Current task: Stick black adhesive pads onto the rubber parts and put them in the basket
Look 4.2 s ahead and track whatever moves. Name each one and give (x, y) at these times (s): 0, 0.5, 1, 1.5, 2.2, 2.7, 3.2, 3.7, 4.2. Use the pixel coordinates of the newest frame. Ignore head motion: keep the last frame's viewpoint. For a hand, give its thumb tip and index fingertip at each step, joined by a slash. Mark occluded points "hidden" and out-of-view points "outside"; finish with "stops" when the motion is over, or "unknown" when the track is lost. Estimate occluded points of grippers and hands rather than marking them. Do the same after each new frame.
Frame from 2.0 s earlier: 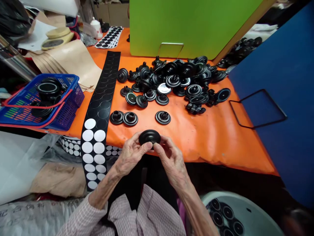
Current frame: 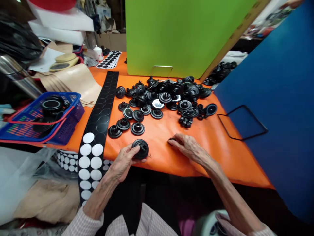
black round rubber part: (140, 149) (138, 149) (139, 150) (143, 149) (138, 131) stops
black round rubber part: (156, 113) (156, 113) (156, 113) (156, 113) (157, 116) (144, 148) stops
small black cap: (171, 140) (154, 150) (147, 155) hidden hidden hidden hidden hidden hidden
small black cap: hidden hidden hidden hidden hidden (187, 128) (172, 140) (151, 150) hidden
left hand: (142, 146)/(145, 148) (142, 147)/(145, 147) (146, 152)/(146, 148) (145, 154)/(146, 147) (137, 131)/(131, 126) (143, 143)/(146, 145) (141, 145)/(145, 146) (144, 147)/(145, 144) (148, 152)/(147, 145)
right hand: (169, 140)/(172, 144) (156, 152)/(154, 146) (147, 159)/(143, 146) (146, 153)/(146, 152) (157, 114)/(157, 113) (182, 128)/(181, 126) (176, 139)/(173, 139) (150, 155)/(150, 149) (149, 154)/(150, 143)

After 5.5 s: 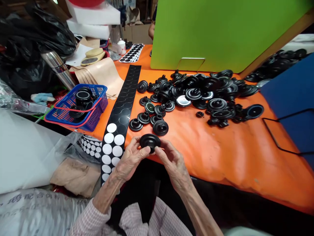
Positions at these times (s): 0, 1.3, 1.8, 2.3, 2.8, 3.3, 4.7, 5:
black round rubber part: (150, 142) (183, 136) stops
black round rubber part: (136, 125) (136, 125) (136, 125) (136, 125) (136, 125) (137, 125) (150, 147) (149, 147)
small black cap: (152, 149) (187, 134) stops
round black adhesive pad: (122, 129) (122, 129) (122, 136) (130, 137) (140, 140) (158, 145) (151, 147) (150, 147)
left hand: (150, 147)/(148, 141) (115, 137)/(115, 137) (115, 140)/(118, 136) (106, 136)/(101, 132) (140, 138)/(136, 140) (140, 124)/(140, 121) (149, 151)/(153, 140) (149, 151)/(153, 141)
right hand: (154, 148)/(153, 141) (124, 152)/(122, 142) (120, 140)/(122, 135) (132, 136)/(128, 141) (141, 144)/(140, 139) (165, 146)/(163, 148) (160, 146)/(157, 151) (158, 147)/(156, 150)

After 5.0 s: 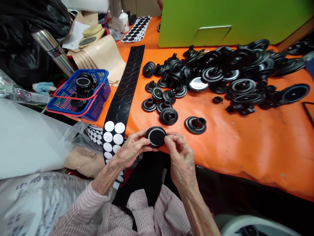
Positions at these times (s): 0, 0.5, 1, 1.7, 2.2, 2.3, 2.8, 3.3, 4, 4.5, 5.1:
black round rubber part: (156, 136) (154, 136) (146, 138) (83, 82) stops
black round rubber part: (149, 105) (149, 105) (149, 105) (149, 105) (149, 105) (149, 105) (149, 105) (149, 105) (155, 128) (159, 133) (158, 134)
long black adhesive pad strip: (118, 112) (118, 112) (118, 112) (117, 108) (123, 107) (124, 106) (122, 109) stops
round black adhesive pad: (157, 137) (155, 137) (146, 139) (83, 82) stops
round black adhesive pad: (112, 117) (112, 117) (112, 117) (112, 117) (118, 119) (121, 118) (128, 123) (161, 123) (167, 136) (160, 135) (158, 135)
left hand: (156, 141)/(161, 130) (154, 136)/(158, 130) (144, 136)/(146, 130) (103, 117)/(102, 113) (114, 123)/(118, 118) (115, 123)/(119, 118) (118, 124)/(116, 125) (150, 105)/(149, 98) (157, 130)/(161, 125) (159, 139)/(163, 126) (158, 139)/(162, 127)
right hand: (166, 137)/(164, 140) (164, 137)/(163, 140) (151, 137)/(154, 137) (121, 127)/(119, 120) (116, 121)/(116, 114) (115, 119)/(117, 114) (132, 125)/(126, 125) (167, 123)/(166, 126) (176, 136)/(176, 136) (169, 133)/(167, 136) (167, 133)/(165, 137)

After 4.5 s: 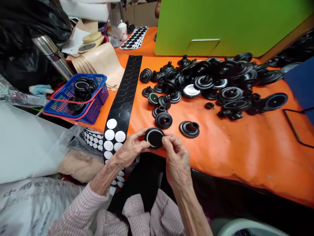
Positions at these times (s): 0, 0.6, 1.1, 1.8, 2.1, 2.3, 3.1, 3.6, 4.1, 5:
black round rubber part: (163, 121) (163, 121) (163, 121) (163, 121) (163, 121) (163, 121) (163, 121) (166, 120) (152, 128) (154, 137)
black round rubber part: (155, 137) (154, 138) (151, 138) (76, 91) (80, 87) stops
long black adhesive pad strip: (120, 113) (120, 113) (120, 113) (120, 113) (121, 115) (120, 114) (113, 115) stops
round black adhesive pad: (156, 138) (155, 138) (151, 139) (76, 89) (80, 87) stops
round black adhesive pad: (123, 126) (123, 126) (123, 126) (123, 126) (123, 126) (123, 130) (127, 136) (182, 136) (168, 142) (155, 137)
left hand: (155, 143)/(159, 130) (153, 143)/(158, 131) (151, 137)/(152, 131) (64, 88)/(69, 89) (113, 131)/(108, 128) (115, 129)/(115, 128) (128, 134)/(126, 136) (169, 125)/(171, 117) (154, 126)/(156, 126) (155, 144)/(159, 129)
right hand: (164, 137)/(162, 139) (162, 137)/(161, 140) (156, 138)/(156, 141) (95, 90)/(99, 91) (126, 138)/(124, 131) (122, 135)/(124, 128) (132, 144)/(127, 138) (189, 140)/(186, 141) (176, 143)/(178, 137) (164, 137)/(161, 142)

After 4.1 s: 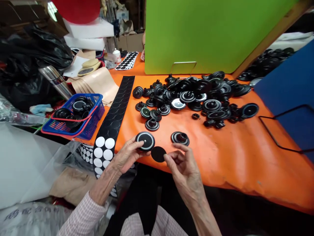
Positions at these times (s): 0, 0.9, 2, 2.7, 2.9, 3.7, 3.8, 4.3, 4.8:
black round rubber part: (145, 141) (147, 149) (136, 150) (115, 144) (115, 146) (116, 151) (117, 150) (121, 148) (121, 149)
round black adhesive pad: (158, 154) (148, 150) (136, 150) (115, 144) (115, 146) (116, 151) (117, 150) (121, 149) (122, 149)
left hand: (145, 139)/(148, 139) (147, 157)/(150, 142) (135, 150)/(138, 143) (106, 142)/(115, 137) (107, 142)/(116, 138) (109, 143)/(116, 147) (110, 143)/(117, 148) (114, 146)/(118, 143) (115, 147)/(118, 145)
right hand: (165, 155)/(168, 148) (155, 149)/(153, 154) (141, 148)/(145, 146) (120, 142)/(119, 141) (122, 140)/(119, 140) (120, 149)/(118, 149) (120, 149)/(121, 146) (125, 150)/(125, 145) (126, 151)/(127, 146)

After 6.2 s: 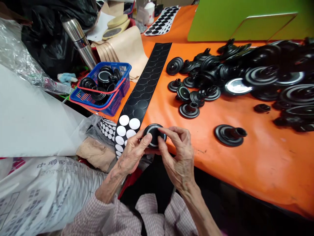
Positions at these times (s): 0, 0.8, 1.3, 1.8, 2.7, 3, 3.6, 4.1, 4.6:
black round rubber part: (155, 135) (151, 141) (150, 141) (153, 139) (137, 110) (102, 80) (104, 75) stops
black round rubber part: (229, 135) (229, 135) (229, 135) (229, 135) (229, 135) (229, 135) (201, 124) (204, 126) (204, 126)
long black adhesive pad strip: (134, 108) (134, 108) (134, 108) (134, 108) (134, 108) (134, 108) (134, 108) (134, 110) (138, 113)
round black adhesive pad: (155, 136) (151, 142) (150, 141) (153, 139) (137, 110) (102, 80) (104, 75) stops
left hand: (153, 133)/(160, 128) (146, 133)/(154, 140) (142, 131)/(153, 135) (150, 144)/(151, 134) (132, 104)/(130, 98) (107, 72)/(101, 65) (185, 95)/(180, 88) (125, 121)/(121, 117) (131, 127)/(129, 124)
right hand: (162, 138)/(158, 129) (155, 141)/(155, 137) (149, 149)/(156, 135) (153, 145)/(156, 143) unknown

